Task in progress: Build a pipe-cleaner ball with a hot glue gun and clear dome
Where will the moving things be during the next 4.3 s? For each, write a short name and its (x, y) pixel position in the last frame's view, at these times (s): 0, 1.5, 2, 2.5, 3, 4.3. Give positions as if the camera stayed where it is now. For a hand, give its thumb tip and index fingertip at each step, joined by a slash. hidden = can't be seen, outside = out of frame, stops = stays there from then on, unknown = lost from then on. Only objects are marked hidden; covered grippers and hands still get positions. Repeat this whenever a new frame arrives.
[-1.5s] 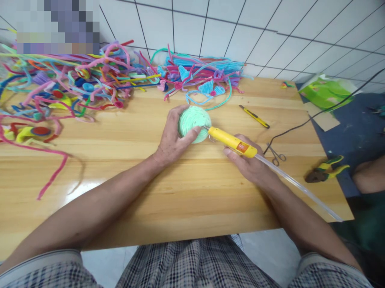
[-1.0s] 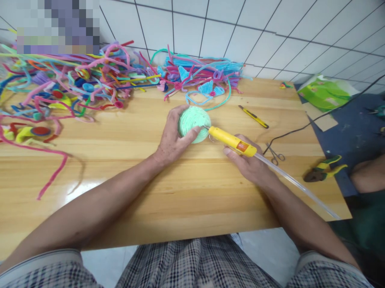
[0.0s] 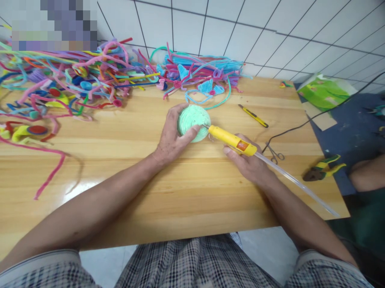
yellow hot glue gun: (234, 142) (289, 107) (284, 116) stops
small metal scissors: (273, 153) (273, 153) (273, 153) (273, 153) hidden (214, 129)
right hand: (223, 147)/(231, 150) (272, 115)/(271, 119) (273, 127)/(279, 128) (259, 120)/(256, 118) unknown

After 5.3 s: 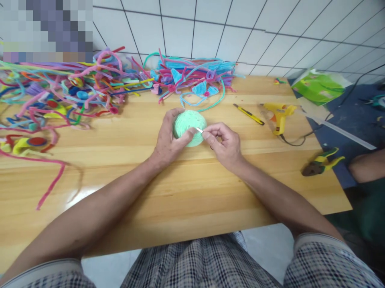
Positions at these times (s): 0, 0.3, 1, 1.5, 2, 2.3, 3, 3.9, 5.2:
small metal scissors: (209, 134) (210, 133) (208, 135) (207, 136) (212, 138) (215, 139) (212, 126) (219, 125) (219, 125)
right hand: (202, 132)/(203, 134) (200, 133)/(202, 135) (203, 136)/(203, 137) (201, 137)/(203, 138) (201, 137)/(202, 140) (202, 137)/(203, 139) (199, 128)/(202, 118) (195, 126)/(201, 119) (196, 127)/(198, 116)

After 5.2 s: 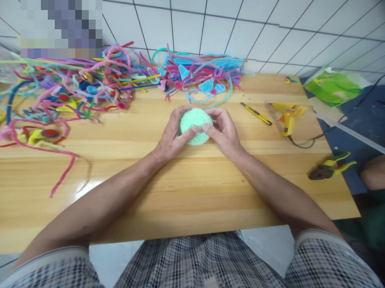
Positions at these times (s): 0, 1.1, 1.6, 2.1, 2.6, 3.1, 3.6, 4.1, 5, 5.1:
mint-green pipe-cleaner ball with clear dome: (196, 126) (196, 126) (194, 124) (194, 120) (193, 119) (193, 120) (193, 120) (196, 121) (248, 138) (252, 139)
left hand: (197, 131)/(192, 110) (197, 131)/(191, 109) (198, 129)/(189, 107) (189, 122)/(188, 103) (192, 123)/(190, 102) (195, 126)/(188, 102) (194, 126)/(188, 102) (194, 126)/(186, 100) (212, 144)/(214, 127) (216, 151)/(219, 129)
right hand: (202, 125)/(204, 113) (200, 134)/(203, 112) (197, 140)/(194, 116) (194, 139)/(190, 114) (191, 140)/(189, 115) (191, 140)/(188, 114) (193, 140)/(190, 113) (233, 118)/(222, 123) (290, 77)/(268, 92) (283, 90)/(268, 106)

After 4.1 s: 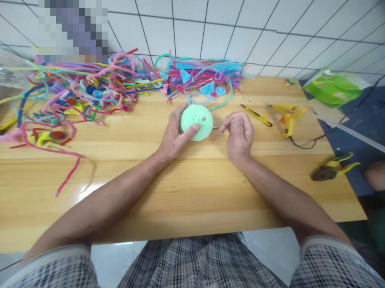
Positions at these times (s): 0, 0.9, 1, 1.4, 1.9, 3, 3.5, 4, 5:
mint-green pipe-cleaner ball with clear dome: (197, 122) (249, 139) (253, 139) (253, 139) (217, 122) (202, 135) (203, 137) (204, 134) (206, 139)
left hand: (195, 127)/(187, 103) (213, 144)/(215, 128) (217, 151)/(219, 130) (232, 155)/(226, 133) (219, 145)/(203, 105) (200, 139)/(202, 118) (201, 143)/(206, 122) (200, 144)/(205, 123) (200, 145)/(199, 118)
right hand: (232, 119)/(222, 124) (286, 79)/(266, 94) (280, 91)/(267, 108) (243, 151)/(252, 123) (227, 141)/(225, 105) (207, 140)/(204, 115) (210, 141)/(202, 116) (195, 151)/(205, 113) (196, 159)/(210, 121)

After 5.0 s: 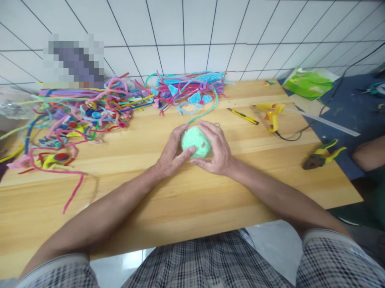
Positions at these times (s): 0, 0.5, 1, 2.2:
mint-green pipe-cleaner ball with clear dome: (196, 143) (185, 141) (184, 137) (187, 140)
left hand: (192, 149)/(189, 125) (205, 185)/(214, 153) (188, 143)/(176, 120) (196, 147)/(187, 123)
right hand: (190, 162)/(196, 127) (185, 175)/(178, 171) (214, 120)/(212, 127) (207, 130)/(209, 138)

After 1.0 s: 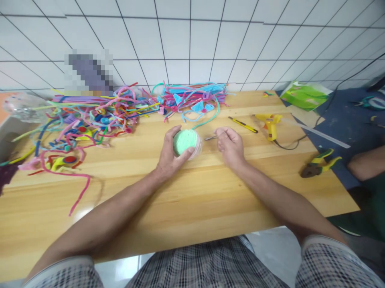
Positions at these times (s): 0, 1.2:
left hand: (191, 150)/(180, 128) (199, 154)/(190, 131)
right hand: (216, 129)/(213, 135) (208, 137)/(211, 145)

